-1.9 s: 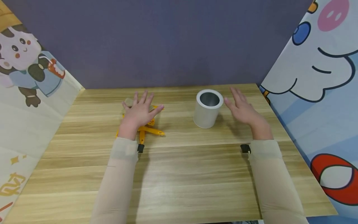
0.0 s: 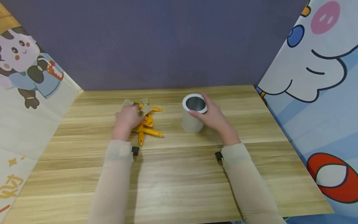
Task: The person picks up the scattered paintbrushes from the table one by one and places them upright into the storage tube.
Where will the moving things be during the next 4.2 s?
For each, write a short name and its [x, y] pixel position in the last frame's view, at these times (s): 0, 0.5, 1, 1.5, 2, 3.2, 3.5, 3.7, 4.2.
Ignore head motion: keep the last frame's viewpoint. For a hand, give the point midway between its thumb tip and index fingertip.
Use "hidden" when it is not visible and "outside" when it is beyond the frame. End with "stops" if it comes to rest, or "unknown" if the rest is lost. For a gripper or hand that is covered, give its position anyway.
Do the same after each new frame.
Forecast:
yellow-handled paintbrush: [139, 117] [139, 116] [140, 112] [139, 108] [156, 92] [198, 103] [200, 105] stops
left hand: [143, 113] [143, 117] [143, 109] [142, 98] [156, 84] [201, 100] [203, 103] stops

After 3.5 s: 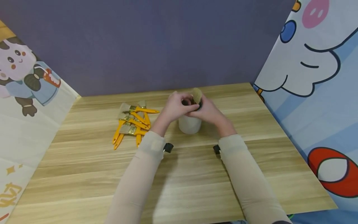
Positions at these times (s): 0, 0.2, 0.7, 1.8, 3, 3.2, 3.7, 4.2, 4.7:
yellow-handled paintbrush: [139, 110] [139, 110] [139, 110] [139, 110] [137, 107] [137, 98] [144, 86] [157, 84] [174, 85]
left hand: [198, 103] [198, 103] [199, 103] [136, 102] [131, 105] [130, 97] [136, 84] [149, 78] [171, 78]

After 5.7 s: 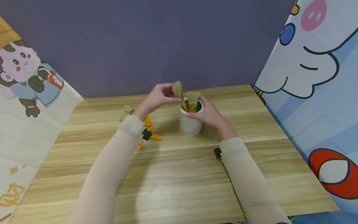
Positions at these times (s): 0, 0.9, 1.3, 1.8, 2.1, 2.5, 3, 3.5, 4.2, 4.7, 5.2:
yellow-handled paintbrush: [142, 133] [142, 133] [142, 133] [142, 133] [142, 133] [142, 133] [142, 133] [141, 133] [136, 130] [133, 120] [151, 96]
left hand: [182, 96] [187, 104] [186, 94] [185, 92] [176, 89] [149, 103] [133, 130] [134, 133] [129, 130] [128, 115] [146, 90]

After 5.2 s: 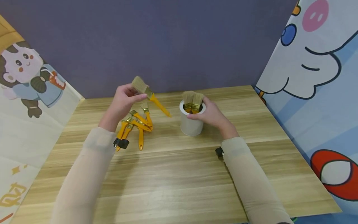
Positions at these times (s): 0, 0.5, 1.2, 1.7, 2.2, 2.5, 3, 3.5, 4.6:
yellow-handled paintbrush: [152, 97] [181, 90] [196, 107] [198, 108] stops
left hand: [147, 91] [180, 83] [200, 103] [202, 107] [201, 106] [201, 110] [191, 96] [153, 93] [131, 120]

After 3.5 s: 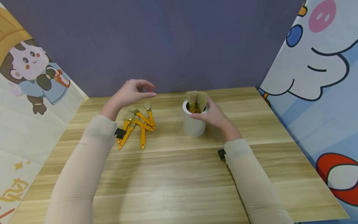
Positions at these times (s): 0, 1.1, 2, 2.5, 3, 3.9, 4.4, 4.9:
yellow-handled paintbrush: [139, 123] [138, 122] [138, 122] [138, 119] [144, 99] [181, 89] [185, 98] [192, 102]
left hand: [156, 92] [133, 120] [132, 120] [131, 116] [141, 96] [181, 82] [187, 92] [191, 98]

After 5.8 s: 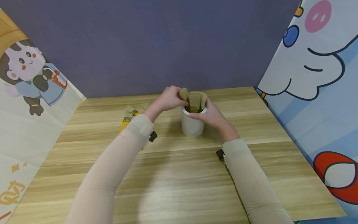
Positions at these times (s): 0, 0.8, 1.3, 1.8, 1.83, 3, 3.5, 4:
left hand: [188, 102] [192, 93] [195, 92] [200, 98] [200, 98] [160, 89] [134, 108] [136, 113]

